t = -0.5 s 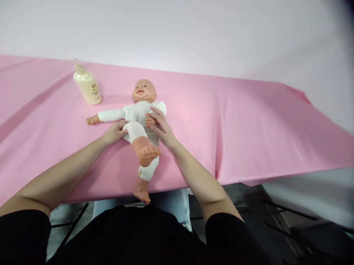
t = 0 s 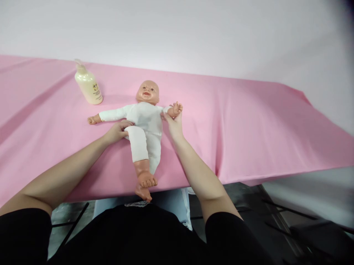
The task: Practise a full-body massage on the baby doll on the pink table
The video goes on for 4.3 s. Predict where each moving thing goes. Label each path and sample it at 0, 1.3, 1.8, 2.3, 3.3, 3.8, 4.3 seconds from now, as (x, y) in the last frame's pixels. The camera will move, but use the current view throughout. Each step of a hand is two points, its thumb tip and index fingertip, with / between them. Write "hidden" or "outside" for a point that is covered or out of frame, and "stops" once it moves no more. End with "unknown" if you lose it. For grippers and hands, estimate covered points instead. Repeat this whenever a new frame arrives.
left hand: (134, 133)/(135, 131) (136, 137)/(138, 132) (133, 121)/(133, 127) (132, 122)/(133, 127) (130, 119)/(133, 128) (126, 116)/(128, 124) (117, 113)/(128, 117)

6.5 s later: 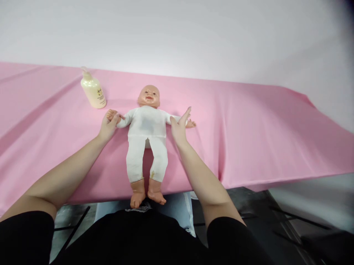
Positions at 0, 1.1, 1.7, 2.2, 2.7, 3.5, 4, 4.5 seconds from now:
left hand: (119, 112)/(120, 117) (137, 136)/(136, 138) (138, 135)/(139, 127) (139, 143)/(138, 131) (138, 135)/(140, 126) (136, 134)/(137, 128) (126, 120)/(125, 119) (110, 114)/(114, 112)

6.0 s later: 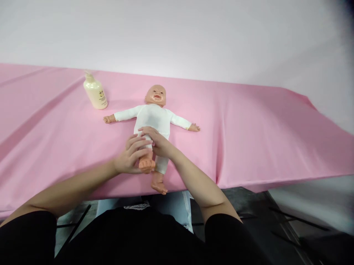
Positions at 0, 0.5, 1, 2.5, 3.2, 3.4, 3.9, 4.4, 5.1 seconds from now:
left hand: (153, 169)/(152, 150) (149, 184)/(147, 168) (149, 175)/(151, 171) (145, 183)/(150, 171) (149, 179)/(151, 165) (149, 174)/(152, 164) (146, 177)/(149, 158) (148, 175)/(150, 154) (148, 170)/(149, 157)
right hand: (145, 143)/(140, 137) (144, 151)/(135, 140) (157, 140)/(150, 123) (136, 185)/(128, 173) (135, 173)/(131, 170) (136, 171)/(131, 169) (138, 183)/(127, 162) (137, 182)/(129, 160) (135, 174)/(131, 162)

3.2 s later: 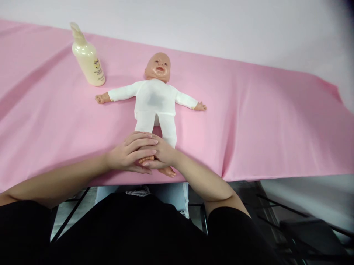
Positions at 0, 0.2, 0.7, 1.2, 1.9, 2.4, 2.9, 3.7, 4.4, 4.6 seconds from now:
left hand: (152, 171)/(155, 156) (152, 165)/(155, 155) (148, 168)/(153, 148) (150, 166)/(155, 144) (150, 161)/(153, 147) (150, 157)/(156, 146) (145, 161)/(149, 141) (147, 154)/(156, 146) (148, 160)/(147, 135) (148, 157)/(150, 137)
right hand: (136, 163)/(131, 160) (136, 161)/(131, 159) (139, 174)/(127, 150) (137, 173)/(129, 149) (136, 165)/(132, 151) (142, 149)/(137, 150) (134, 163)/(131, 139) (150, 153)/(139, 146) (141, 164)/(135, 133) (140, 158)/(137, 134)

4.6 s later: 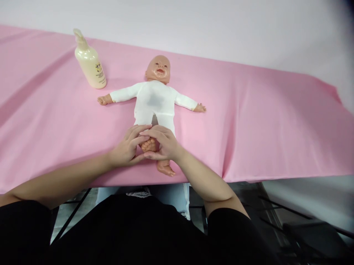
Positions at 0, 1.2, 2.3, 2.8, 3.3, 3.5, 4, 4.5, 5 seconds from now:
left hand: (149, 157)/(150, 137) (151, 164)/(158, 148) (149, 179)/(164, 156) (148, 162)/(158, 151) (144, 155)/(151, 142) (145, 154)/(152, 142) (144, 153)/(149, 149) stops
right hand: (141, 158)/(137, 135) (148, 134)/(143, 133) (163, 114)/(157, 113) (183, 113)/(166, 104) (154, 160)/(150, 133) (144, 160)/(147, 141) (146, 164)/(148, 145) (150, 157)/(149, 151) (153, 163)/(147, 151)

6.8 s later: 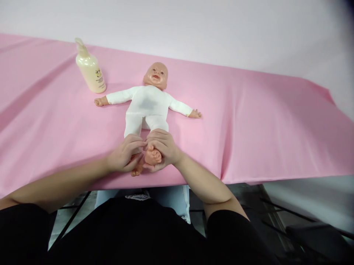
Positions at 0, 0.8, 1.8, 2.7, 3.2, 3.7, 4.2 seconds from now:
left hand: (142, 154)/(148, 145) (143, 174)/(148, 140) (149, 161)/(151, 138) unknown
right hand: (141, 169)/(146, 152) (139, 172)/(144, 152) (150, 150)/(145, 154) (149, 164)/(133, 139) (142, 159)/(133, 128) (145, 138)/(136, 125) (149, 123)/(151, 114)

